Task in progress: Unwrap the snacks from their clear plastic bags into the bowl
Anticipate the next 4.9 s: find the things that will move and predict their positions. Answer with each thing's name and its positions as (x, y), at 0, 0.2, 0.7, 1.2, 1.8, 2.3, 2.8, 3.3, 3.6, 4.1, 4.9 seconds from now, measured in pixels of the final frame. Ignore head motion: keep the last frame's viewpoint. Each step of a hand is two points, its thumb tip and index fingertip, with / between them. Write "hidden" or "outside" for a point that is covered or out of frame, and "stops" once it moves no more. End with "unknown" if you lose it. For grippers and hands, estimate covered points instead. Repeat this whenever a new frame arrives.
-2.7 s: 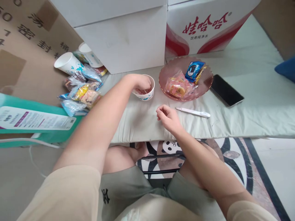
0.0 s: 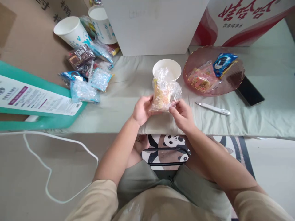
white utility knife: (213, 109) (213, 109) (200, 112) (167, 106) (192, 106) (202, 104) stops
yellow snack packet: (162, 97) (161, 96) (154, 91) (153, 92) (145, 98) (166, 109) (163, 107) (161, 109) (163, 109) (161, 111) (231, 71)
clear plastic wrapper: (165, 93) (163, 95) (157, 90) (156, 89) (144, 93) (162, 105) (160, 105) (159, 103) (155, 102) (156, 107) (165, 111)
left hand: (156, 97)/(163, 98) (165, 107)/(163, 96) (163, 102)/(148, 79) (157, 102)/(147, 85) (147, 96)/(135, 95) (157, 106)/(148, 105) (137, 96)/(138, 96) (144, 99)/(140, 92) (130, 95)/(128, 94) (149, 103)/(145, 106) (151, 96)/(147, 99)
right hand: (168, 107)/(169, 108) (181, 109)/(179, 110) (198, 114)/(197, 113) (167, 110)/(167, 115) (192, 108)/(190, 106) (181, 115)/(175, 98) (192, 105)/(186, 108) (171, 123)/(170, 111) (173, 121)/(168, 123) (164, 118)/(161, 103) (210, 89)/(220, 75)

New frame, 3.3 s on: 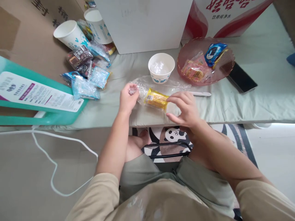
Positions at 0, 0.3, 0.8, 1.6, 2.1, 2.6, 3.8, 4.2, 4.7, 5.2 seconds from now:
yellow snack packet: (157, 100) (158, 100) (157, 102) (218, 57) (224, 34) (194, 52) stops
clear plastic wrapper: (154, 95) (151, 95) (153, 99) (161, 102) (156, 101) (161, 100) (161, 104) (166, 95) (163, 91) (162, 95)
left hand: (140, 92)/(136, 86) (127, 90)/(125, 89) (145, 96)/(141, 99) (146, 88)/(142, 91) (144, 86)/(140, 90) (147, 85)/(145, 90) (144, 109)/(147, 100) (148, 103)/(144, 99) (138, 94)/(128, 96) (135, 89)/(130, 91)
right hand: (166, 111)/(165, 101) (168, 110)/(164, 113) (160, 108)/(157, 94) (200, 77)/(209, 63) (211, 54)/(219, 43) (205, 38)/(204, 28) (174, 123)/(170, 125) (185, 111)/(182, 112) (181, 116)/(189, 97) (197, 97)/(197, 98)

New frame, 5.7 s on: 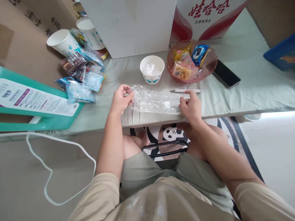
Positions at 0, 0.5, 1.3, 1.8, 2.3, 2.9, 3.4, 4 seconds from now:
clear plastic wrapper: (155, 101) (155, 105) (155, 108) (158, 91) (160, 103) (160, 95) (160, 94) (160, 89)
left hand: (134, 94)/(130, 90) (135, 98)/(131, 90) (129, 83)/(128, 82) (151, 93)/(151, 90) (145, 90)/(147, 94) (154, 93)/(152, 89) (152, 92)/(151, 88) (147, 90)/(143, 83)
right hand: (182, 98)/(182, 93) (182, 105)/(185, 91) (153, 105)/(160, 104) (164, 91)/(167, 91) (173, 88)/(171, 89) (163, 92)/(165, 89) (169, 92)/(166, 91) (169, 90)/(175, 91)

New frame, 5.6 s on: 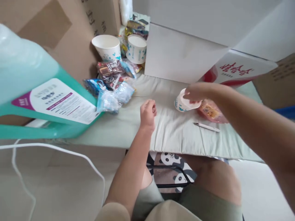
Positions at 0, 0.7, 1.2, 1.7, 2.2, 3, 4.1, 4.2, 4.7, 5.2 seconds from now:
white utility knife: (207, 127) (207, 127) (207, 127) (207, 127) (204, 130) (203, 133) (258, 142) stops
light blue and yellow snack packets: (124, 93) (142, 82) (198, 130) (204, 128) (193, 123) (186, 116) (190, 131) (190, 130) (190, 126) (197, 126)
clear plastic wrapper: (124, 93) (143, 81) (200, 128) (203, 128) (193, 123) (187, 116) (187, 128) (188, 127) (192, 124) (198, 124)
left hand: (155, 100)/(152, 107) (144, 103)/(141, 108) (200, 141)/(199, 116) (208, 134)/(202, 126) (192, 125)/(191, 121) (187, 119)/(181, 107) (182, 125)/(179, 124) (183, 124)/(179, 124) (170, 118)/(169, 108) (189, 127)/(187, 128)

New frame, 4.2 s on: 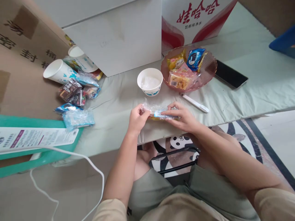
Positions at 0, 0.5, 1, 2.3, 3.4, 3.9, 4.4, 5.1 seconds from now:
light blue and yellow snack packets: (159, 115) (161, 110) (161, 108) (160, 112) (200, 64) stops
clear plastic wrapper: (156, 112) (162, 107) (162, 106) (151, 118) (163, 112) (147, 115) (151, 116) (147, 103)
left hand: (149, 112)/(146, 113) (139, 111)/(133, 101) (151, 114)/(150, 115) (145, 127)/(149, 116) (148, 114)/(148, 110) (128, 109)/(129, 112) (131, 113)/(132, 116) (126, 107)/(128, 111)
right hand: (166, 119)/(160, 116) (191, 105)/(189, 101) (170, 115)/(169, 118) (164, 118)/(158, 109) (193, 90)/(189, 87) (175, 135)/(173, 136) (170, 102)/(168, 102) (191, 74)/(189, 66)

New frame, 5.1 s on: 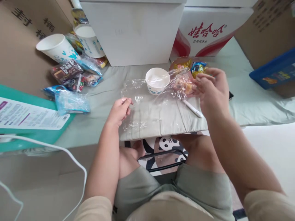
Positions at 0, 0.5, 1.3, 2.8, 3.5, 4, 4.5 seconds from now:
clear plastic wrapper: (154, 98) (152, 108) (167, 113) (168, 131) (169, 116) (171, 112) (163, 117)
left hand: (130, 99)/(131, 104) (130, 100)/(123, 97) (149, 134)/(153, 128) (162, 116)/(168, 107) (162, 111)/(161, 104) (157, 104)/(158, 109) (153, 96)/(154, 108)
right hand: (200, 80)/(199, 72) (176, 113)/(168, 112) (195, 125)/(195, 127) (177, 125)/(180, 114) (173, 111)/(175, 111) unknown

